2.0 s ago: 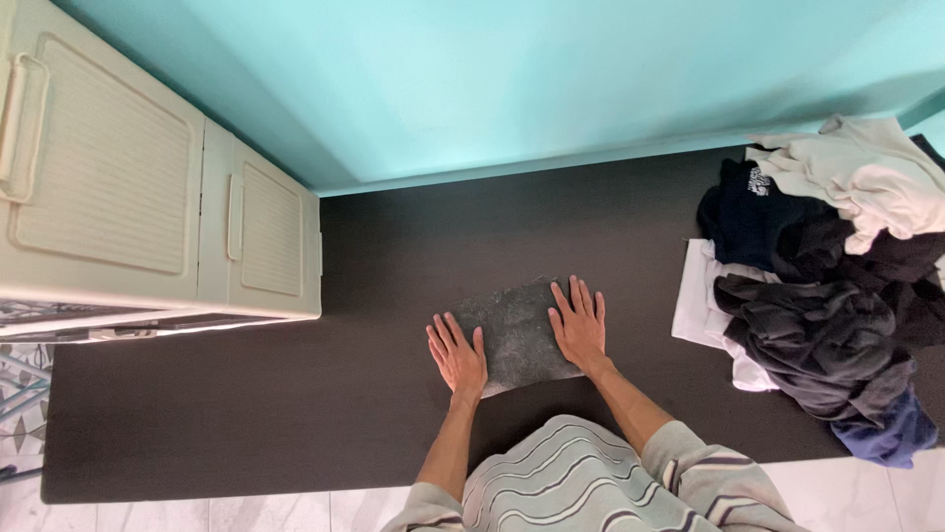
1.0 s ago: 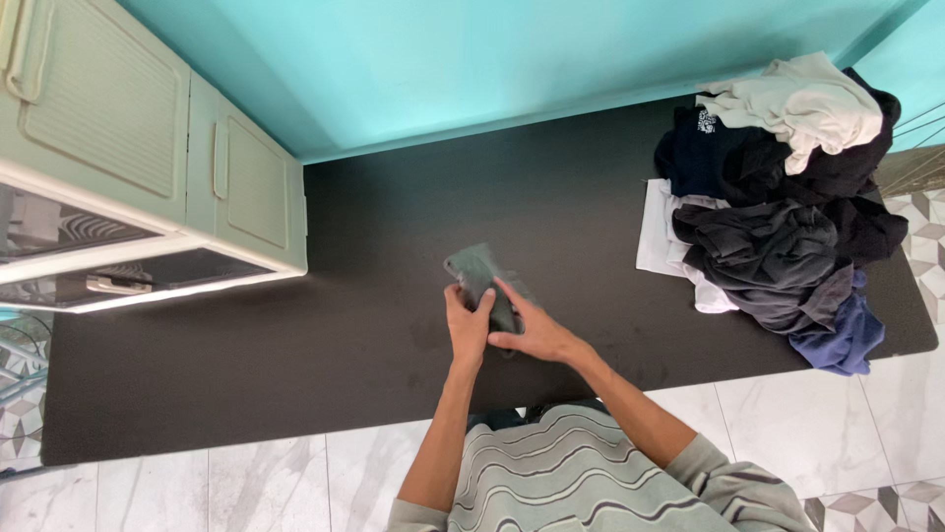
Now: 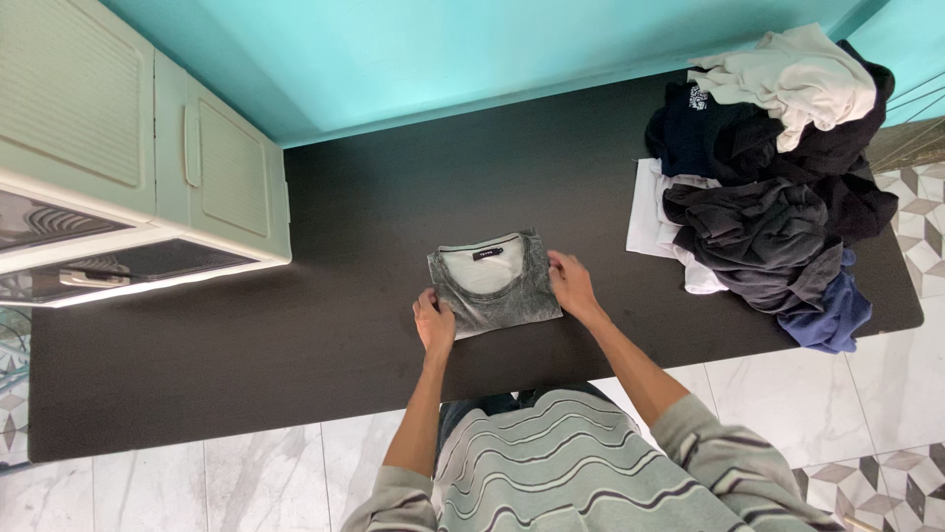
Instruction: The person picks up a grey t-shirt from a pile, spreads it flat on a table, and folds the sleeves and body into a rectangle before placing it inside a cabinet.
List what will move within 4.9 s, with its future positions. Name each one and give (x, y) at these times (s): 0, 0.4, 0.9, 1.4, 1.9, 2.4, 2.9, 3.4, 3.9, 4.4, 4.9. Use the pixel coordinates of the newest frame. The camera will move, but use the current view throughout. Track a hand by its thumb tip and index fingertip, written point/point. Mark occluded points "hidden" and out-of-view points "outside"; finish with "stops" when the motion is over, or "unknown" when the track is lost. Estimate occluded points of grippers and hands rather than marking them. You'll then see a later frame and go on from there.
folded grey t-shirt: (495, 284) (499, 291) (503, 296) (503, 293) (497, 290) (503, 299) (511, 319) (518, 314) (521, 325) (508, 341) (425, 358)
left hand: (443, 303)/(433, 289) (433, 276)/(429, 253) (436, 277)/(435, 267) (442, 274)/(430, 270) (449, 310)/(445, 317) (460, 315)/(443, 314) (458, 333)/(468, 323) (466, 322)/(473, 314) (464, 341)/(469, 322) (445, 357)/(449, 331) (358, 374)/(370, 348)
right hand: (553, 270)/(550, 254) (540, 255)/(536, 242) (538, 245)/(536, 237) (541, 247)/(550, 231) (545, 297)/(563, 280) (551, 305)/(556, 314) (562, 318)/(553, 309) (576, 326)/(569, 289) (589, 346)/(586, 293) (572, 361)/(572, 305) (476, 382)/(484, 326)

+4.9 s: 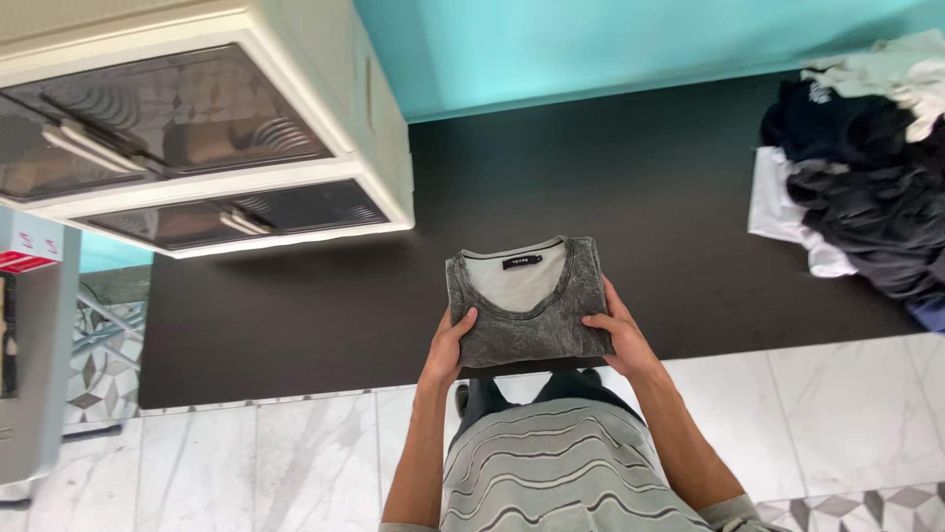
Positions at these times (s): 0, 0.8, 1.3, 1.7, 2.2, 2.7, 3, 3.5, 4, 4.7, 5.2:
folded grey t-shirt: (529, 303) (471, 315) (461, 313) (422, 323) (381, 329) (372, 331) (381, 335) (391, 325) (391, 325) (391, 325) (402, 320)
tinted translucent cabinet door: (199, 112) (199, 112) (199, 112) (199, 112) (199, 112) (199, 112) (199, 112) (199, 112) (308, 115) (513, 158) (478, 123)
left hand: (472, 309)/(474, 291) (397, 328)/(403, 311) (385, 322)/(387, 306) (337, 332)/(333, 314) (298, 346)/(287, 321) (305, 360)/(282, 333) (307, 364)/(282, 339) (311, 356)/(293, 345) (321, 351)/(306, 342) (344, 353)/(326, 338) (340, 344)/(333, 336)
right hand: (589, 321)/(591, 273) (503, 324)/(508, 287) (489, 321)/(498, 285) (430, 338)/(446, 303) (375, 343)/(391, 305) (366, 340)/(371, 297) (384, 340)/(399, 303) (254, 229)/(256, 182) (232, 227)/(244, 184) (496, 275)/(516, 262) (423, 335)/(448, 311)

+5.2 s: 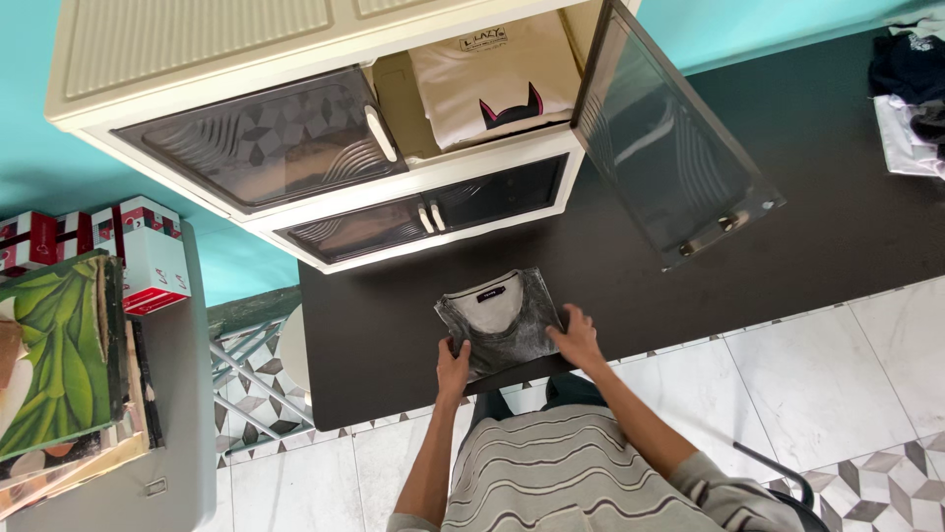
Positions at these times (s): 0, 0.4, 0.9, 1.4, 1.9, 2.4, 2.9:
folded grey t-shirt: (499, 322) (501, 326) (511, 327) (510, 289) (478, 156) (433, 34) (436, 40)
left hand: (467, 343)/(453, 337) (468, 340)/(463, 340) (468, 336)/(468, 327) (477, 303)/(461, 272) (430, 174)/(427, 136) (377, 14)/outside (367, 9)/outside
right hand: (550, 328)/(570, 303) (541, 322)/(560, 313) (553, 328)/(561, 302) (565, 309)/(551, 256) (541, 183)/(533, 106) (470, 7)/outside outside

